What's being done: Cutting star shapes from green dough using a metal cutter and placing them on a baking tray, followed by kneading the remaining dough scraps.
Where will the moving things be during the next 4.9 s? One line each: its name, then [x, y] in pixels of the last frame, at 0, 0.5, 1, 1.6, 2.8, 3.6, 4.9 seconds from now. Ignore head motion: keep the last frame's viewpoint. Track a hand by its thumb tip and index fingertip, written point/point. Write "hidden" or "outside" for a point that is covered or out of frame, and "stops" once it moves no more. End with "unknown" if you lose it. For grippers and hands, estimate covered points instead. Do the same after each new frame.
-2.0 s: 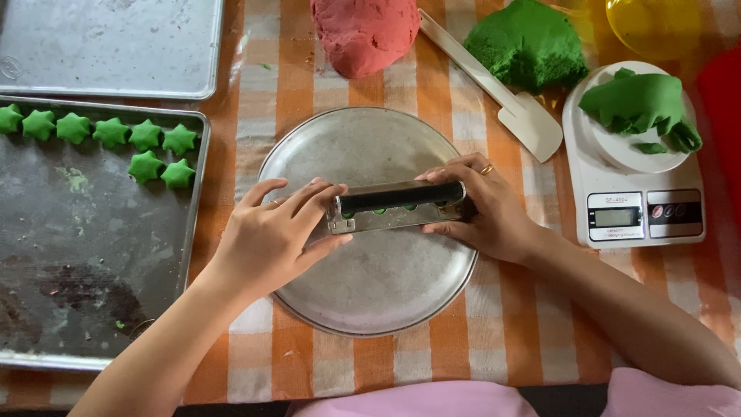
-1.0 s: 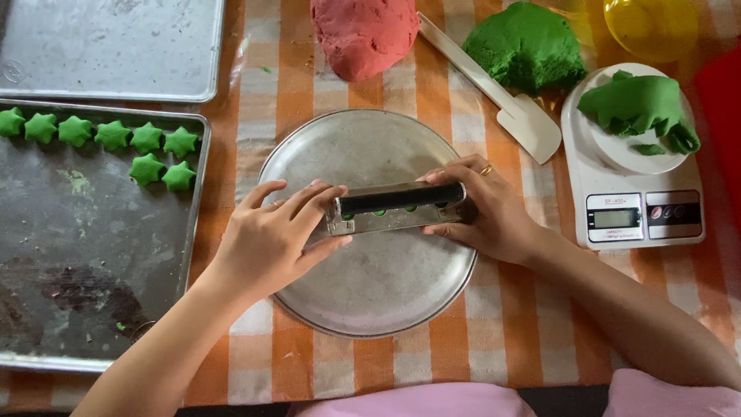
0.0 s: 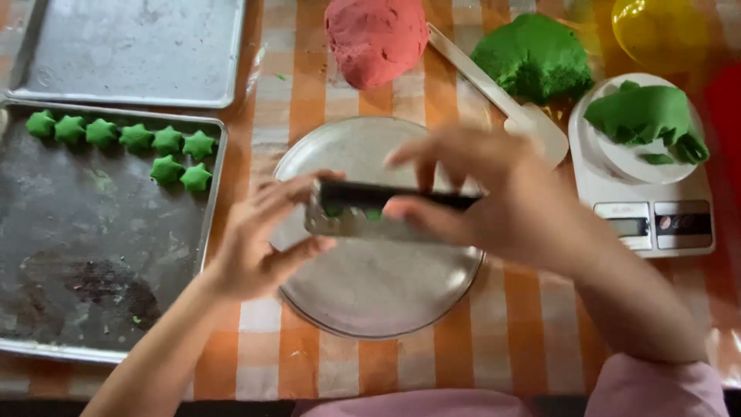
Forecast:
left hand: [334, 242]/[336, 195] [354, 232]/[350, 229] [356, 250]/[341, 202] [362, 240]/[334, 219] [369, 238]/[336, 219] [375, 255]/[330, 228] [345, 239]/[335, 209]
right hand: [395, 213]/[397, 171] [383, 221]/[385, 193] [378, 232]/[392, 203] [380, 216]/[383, 189] [371, 221]/[384, 200] [367, 223]/[379, 201] [367, 223]/[373, 199]

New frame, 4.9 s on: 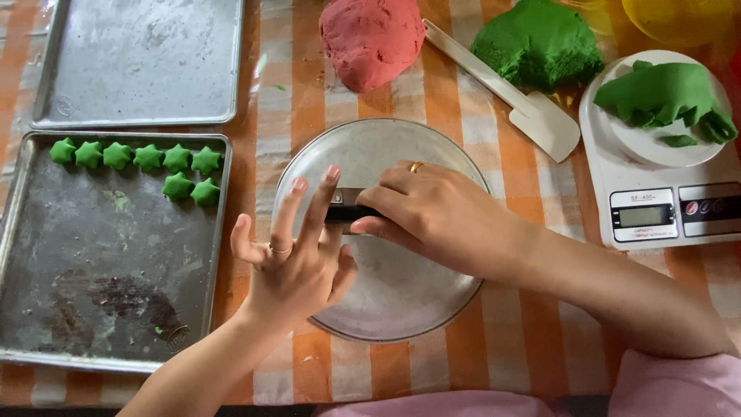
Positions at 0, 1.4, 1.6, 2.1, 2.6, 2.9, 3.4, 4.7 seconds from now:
metal cutter with black handle: [389, 214] [388, 216] [389, 212] [390, 210] [386, 217] [386, 217] [389, 227] [396, 229]
left hand: [344, 245]/[334, 215] [355, 239]/[333, 218] [360, 238]/[327, 223] [376, 253]/[353, 222] [378, 257]/[356, 231] [376, 258]/[357, 234] [381, 268]/[363, 237] [380, 263]/[366, 241]
right hand: [361, 229]/[367, 204] [359, 225]/[369, 201] [364, 223]/[370, 197] [366, 222]/[367, 191] [359, 228]/[374, 206] [359, 231]/[376, 209] [360, 238]/[383, 219] [364, 246]/[371, 212]

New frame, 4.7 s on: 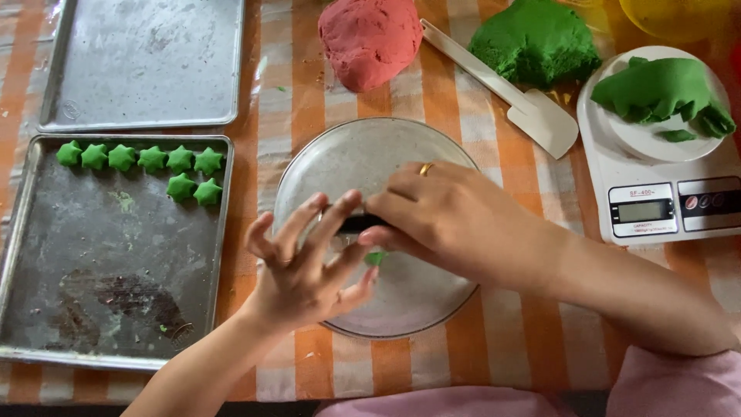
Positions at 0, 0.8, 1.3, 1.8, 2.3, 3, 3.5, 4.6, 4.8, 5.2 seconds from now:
metal cutter with black handle: [396, 225] [412, 185] [400, 188] [390, 177] [385, 166] [390, 159] [409, 136] [400, 139] stops
green dough star: hidden hidden hidden hidden hidden hidden [355, 225] [137, 182] [146, 187] [151, 183]
green dough star: [374, 257] [378, 247] [405, 271] stops
left hand: [381, 260]/[367, 238] [384, 262]/[380, 220] [387, 273]/[382, 253] [394, 228]/[397, 226] [389, 224]/[396, 227] [399, 217]/[406, 221] [377, 226]/[371, 186] [149, 185]/[145, 171] [157, 189]/[156, 174] [163, 194]/[138, 170]
right hand: [364, 242]/[372, 208] [395, 189]/[405, 164] [385, 189]/[385, 176] [385, 192]/[384, 161] [384, 177]/[386, 145] [388, 164]/[388, 138] [401, 138]/[396, 113] [415, 286]/[398, 271] [416, 284]/[398, 269] [416, 281]/[407, 268]

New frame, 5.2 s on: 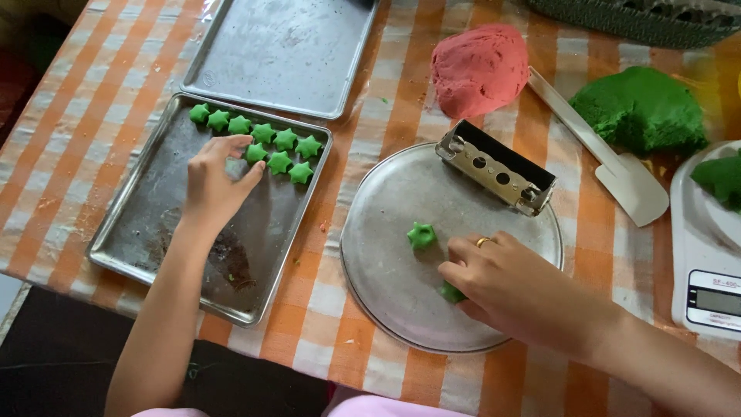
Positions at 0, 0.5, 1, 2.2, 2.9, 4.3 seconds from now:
green dough star: [453, 291] [448, 294] [389, 274] [236, 149] stops
green dough star: [421, 236] [421, 236] [421, 236] [421, 236] [417, 245] [211, 144]
green dough star: [486, 272] [486, 272] [486, 272] [486, 272] [489, 276] [479, 250]
left hand: [261, 166]/[249, 141] [298, 179]/[307, 178] [384, 284]/[403, 262] [222, 142]/[215, 139] [428, 265]/[418, 233] [222, 149]/[201, 117]
right hand: [465, 305]/[460, 289] [451, 299]/[457, 293] [411, 314]/[402, 293] [469, 250]/[451, 225] [492, 296]/[499, 276] [477, 264]/[485, 260]

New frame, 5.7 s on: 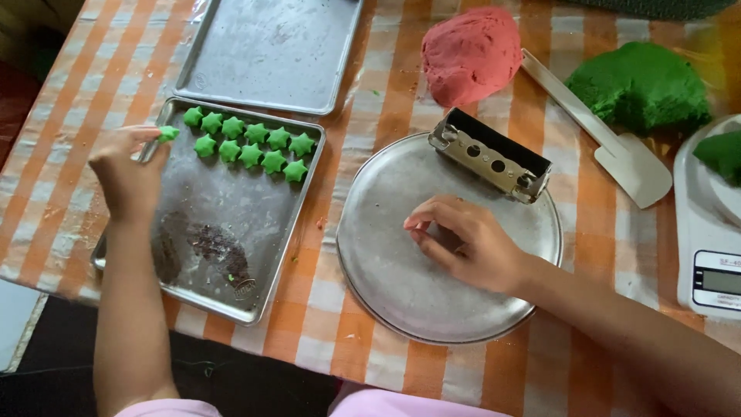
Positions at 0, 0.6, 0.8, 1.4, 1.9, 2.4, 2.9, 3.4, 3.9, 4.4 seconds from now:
green dough star: [167, 134] [183, 144] [183, 141] [184, 137] [185, 136] hidden hidden hidden hidden hidden
green dough scraps: [721, 156] [721, 156] [721, 156] [721, 156] [721, 156] [721, 156] [721, 156] [721, 156] outside outside
left hand: [170, 143]/[159, 131] [179, 158]/[175, 134] [179, 151]/[173, 131] [183, 150]/[165, 125] [183, 143]/[174, 122] [211, 125]/[200, 107] [219, 132]/[197, 109] [315, 122]/[314, 94] [336, 109]/[329, 111] [654, 332]/[665, 233]
right hand: [417, 236]/[409, 229] [418, 238]/[409, 230] [419, 239]/[409, 231] [418, 239]/[410, 235] [417, 240]/[409, 236] [419, 244]/[411, 239] [426, 254]/[416, 249] [726, 101]/outside [721, 131]/outside outside

